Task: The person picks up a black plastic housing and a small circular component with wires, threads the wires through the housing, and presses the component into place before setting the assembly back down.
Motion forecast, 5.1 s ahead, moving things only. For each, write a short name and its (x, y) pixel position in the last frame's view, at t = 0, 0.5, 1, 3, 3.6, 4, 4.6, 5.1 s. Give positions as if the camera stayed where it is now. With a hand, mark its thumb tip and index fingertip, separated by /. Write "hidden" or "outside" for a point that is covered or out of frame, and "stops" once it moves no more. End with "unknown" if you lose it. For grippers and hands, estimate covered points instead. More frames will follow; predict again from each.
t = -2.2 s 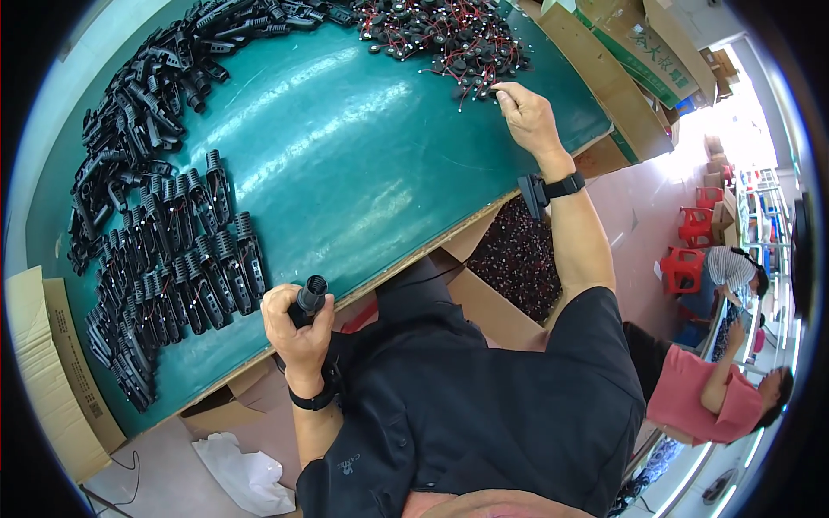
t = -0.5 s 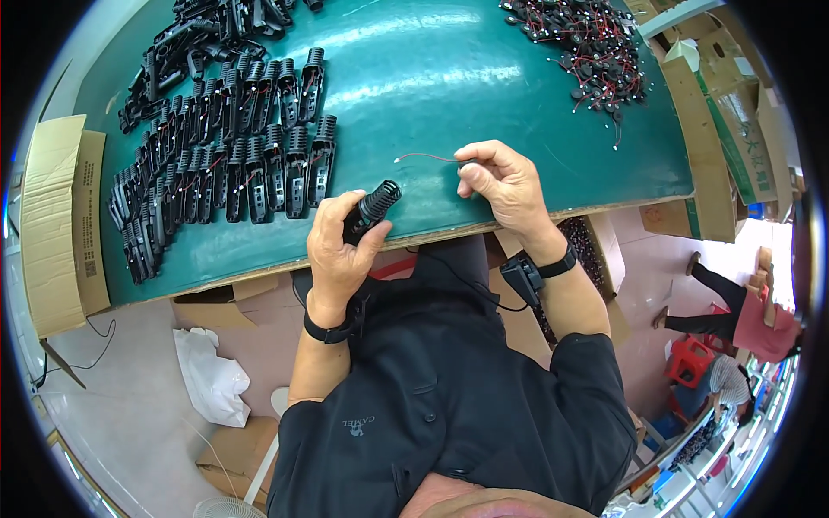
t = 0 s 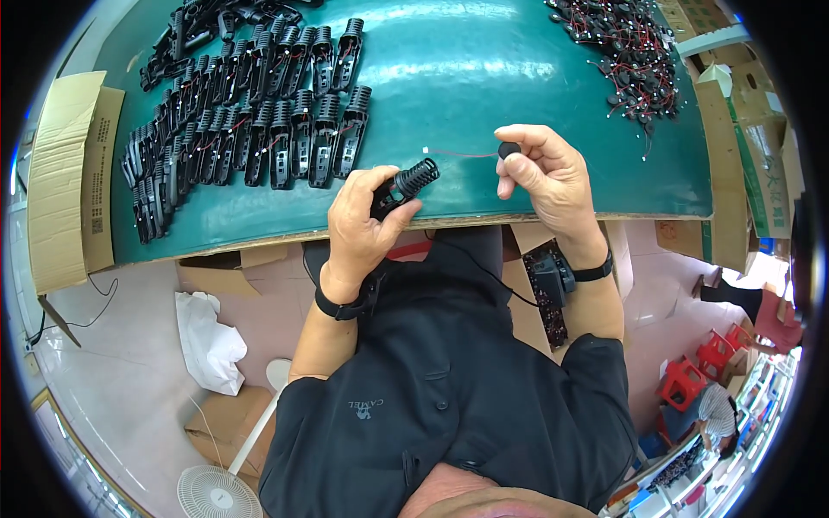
black plastic housing: (403, 188) (408, 192) (388, 207) (401, 202) (409, 202) (410, 199) (409, 193) (403, 191)
round black component with wires: (509, 150) (527, 159) (509, 177) (449, 186) (455, 185) (457, 186) (446, 175) (438, 174)
left hand: (418, 202)/(396, 169) (418, 209)/(397, 174) (401, 228)/(388, 183) (413, 223)/(399, 182) (417, 221)/(403, 183) unknown
right hand: (509, 159)/(499, 135) (522, 176)/(510, 144) (502, 201)/(491, 157) (444, 204)/(431, 173) (452, 202)/(446, 167) (453, 200)/(444, 168) (440, 200)/(443, 154) (429, 207)/(440, 152)

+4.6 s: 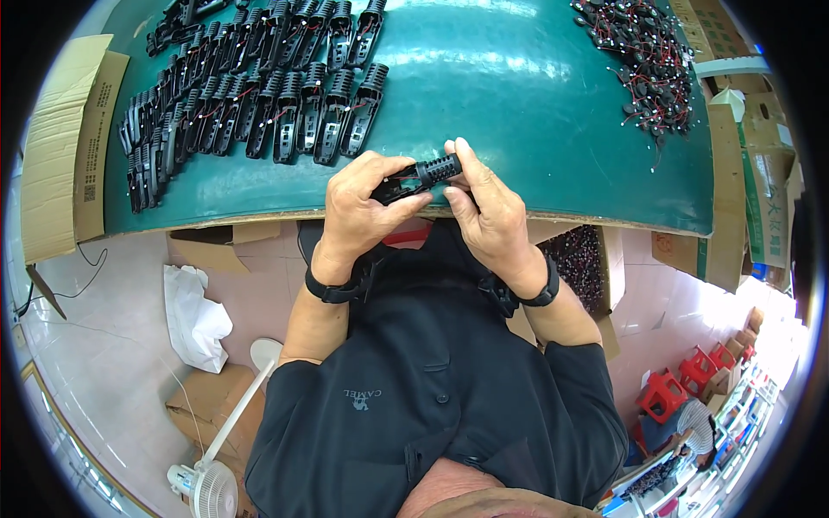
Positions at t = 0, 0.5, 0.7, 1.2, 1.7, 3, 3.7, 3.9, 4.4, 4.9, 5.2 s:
black plastic housing: (417, 179) (410, 178) (419, 179) (418, 184) (445, 151) (446, 156) (395, 36) (385, 32) (397, 39) stops
left hand: (426, 198)/(410, 163) (421, 194)/(407, 159) (423, 195)/(409, 161) (422, 200)/(408, 163) (410, 161)/(424, 121) (440, 172)/(417, 130) (374, 183)/(359, 159) (357, 174)/(346, 158) (356, 176)/(344, 164) unknown
right hand: (448, 188)/(457, 141) (436, 194)/(454, 139) (438, 196)/(455, 142) (444, 183)/(447, 142) (484, 184)/(488, 155) (445, 169)/(437, 161) (412, 40)/(414, 39) (409, 36)/(414, 23) outside outside outside

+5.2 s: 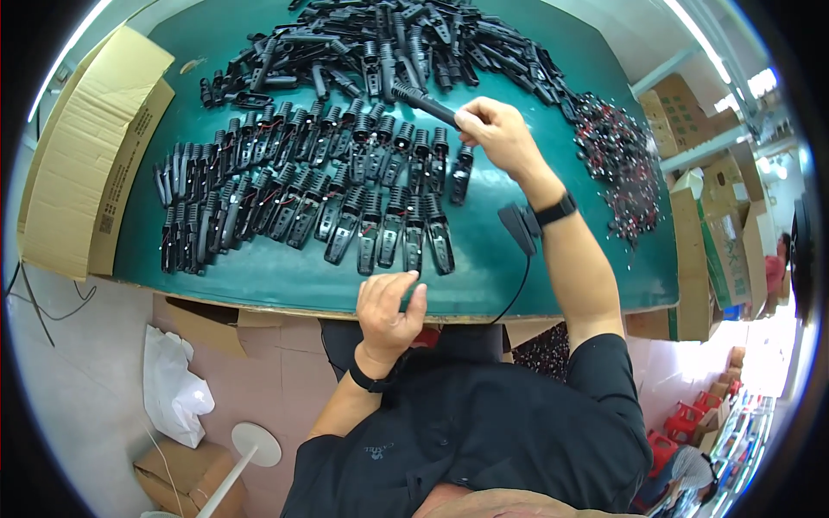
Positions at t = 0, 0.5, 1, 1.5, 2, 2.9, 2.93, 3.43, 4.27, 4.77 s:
black plastic housing: (430, 106) (435, 268) (422, 274) (426, 276) (450, 282) (463, 294) (463, 294) (469, 297) stops
round black component with wires: hidden hidden hidden hidden (576, 250) (563, 278) (561, 277) (550, 280) (555, 292) (556, 292)
left hand: (419, 287)/(413, 276) (435, 286)/(418, 261) (420, 280)/(421, 255) (419, 288)/(417, 261) (460, 301)/(447, 272) (467, 310)/(464, 280) stops
right hand: (452, 123)/(454, 128) (465, 325)/(472, 310) (595, 216)/(602, 208) (610, 224)/(614, 218) (578, 254)/(575, 236) (567, 286)/(557, 263) (566, 286)/(556, 263) (555, 281)/(547, 266) (539, 297)/(552, 280) (542, 296)/(555, 280)

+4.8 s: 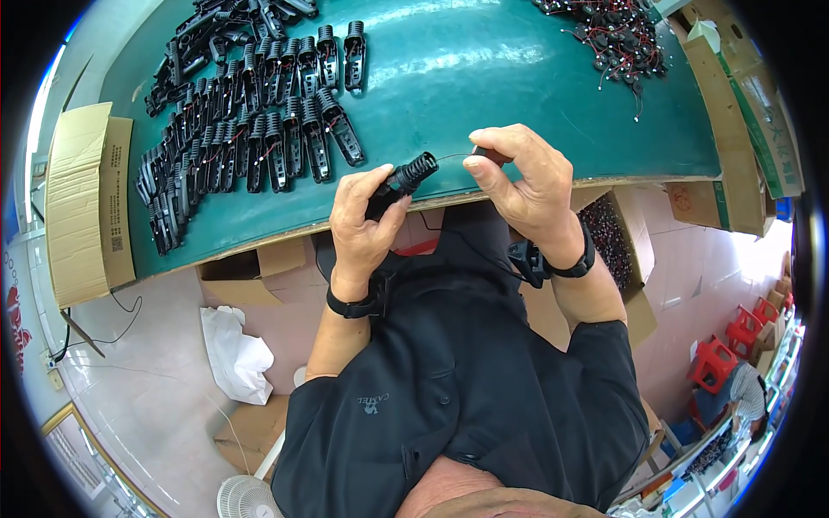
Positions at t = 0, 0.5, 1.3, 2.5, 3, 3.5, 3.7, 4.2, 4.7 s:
round black component with wires: (484, 153) (478, 156) (471, 150) (464, 156) (451, 159) (446, 159) stops
right hand: (465, 162)/(475, 136) (457, 165)/(467, 139) (469, 144)/(461, 139) (455, 160)/(455, 143) (448, 147)/(441, 148) (452, 170)/(439, 145) (452, 169)/(437, 148) (453, 172)/(434, 154) (440, 181)/(431, 140)

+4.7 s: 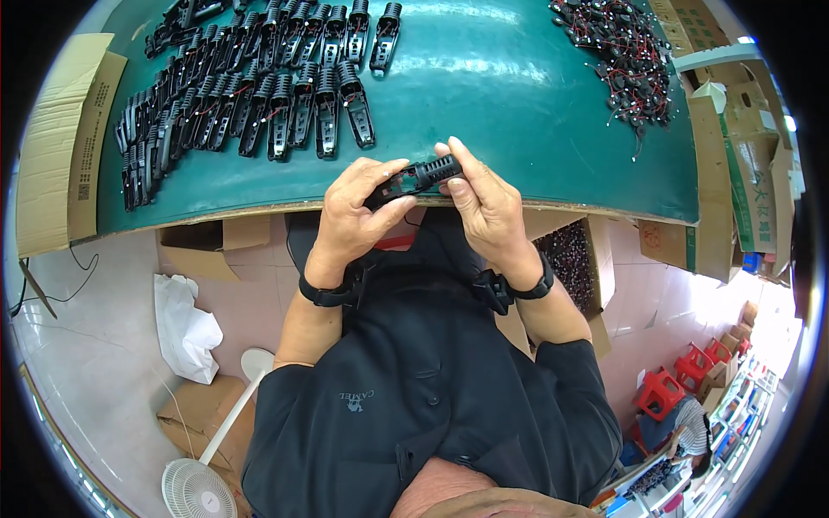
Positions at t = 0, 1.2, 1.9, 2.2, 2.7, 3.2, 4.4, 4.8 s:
black plastic housing: (414, 180) (416, 142) (445, 132) (437, 135) (431, 148) (398, 105) (374, 93) (374, 93)
black plastic housing: hidden hidden hidden hidden hidden hidden outside (331, 79)
left hand: (409, 201)/(406, 162) (391, 157)/(396, 124) (409, 123)/(419, 112) (402, 141)/(416, 108) (430, 180)/(405, 135) (349, 159)/(325, 130) (340, 162)/(317, 140) (345, 170)/(319, 140)
right hand: (449, 181)/(450, 139) (475, 164)/(483, 131) (475, 172)/(473, 149) (479, 166)/(475, 145) (430, 149)/(422, 143) (404, 100)/(409, 94) outside (356, 126)/(333, 88)

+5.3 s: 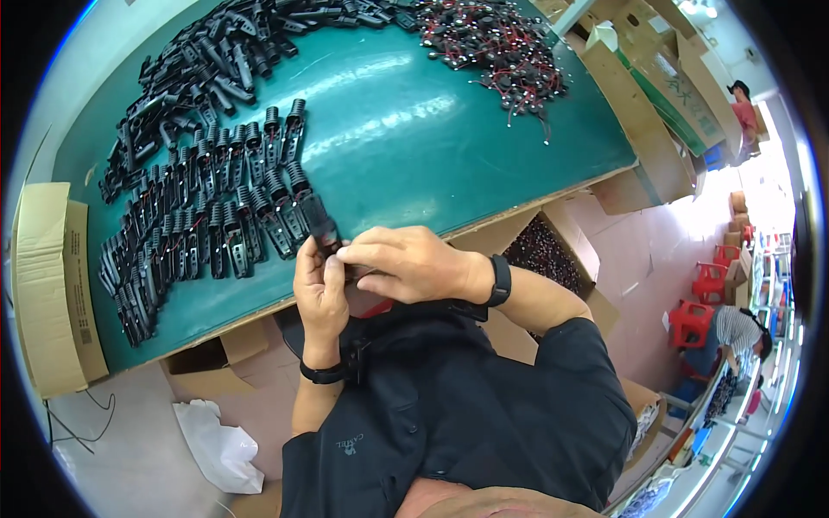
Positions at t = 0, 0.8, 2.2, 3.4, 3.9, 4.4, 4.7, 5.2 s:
black plastic housing: (324, 233) (328, 242) (337, 239) (339, 241) (342, 240) (352, 253) stops
round black component with wires: hidden hidden (517, 115) (505, 123) (467, 148) (426, 183) (422, 184) (405, 201)
left hand: (332, 259)/(323, 233) (346, 256)/(336, 234) (358, 256)/(343, 243) (361, 254)/(345, 238) (365, 255)/(343, 232) (363, 267)/(343, 236) (364, 270)/(346, 237) (366, 273)/(350, 240)
right hand: (366, 280)/(341, 256) (494, 115)/(500, 114) (519, 113)/(508, 107) (504, 120)/(495, 114) (461, 155)/(455, 141) (432, 192)/(413, 172) (431, 189)/(409, 173) (418, 203)/(393, 192)

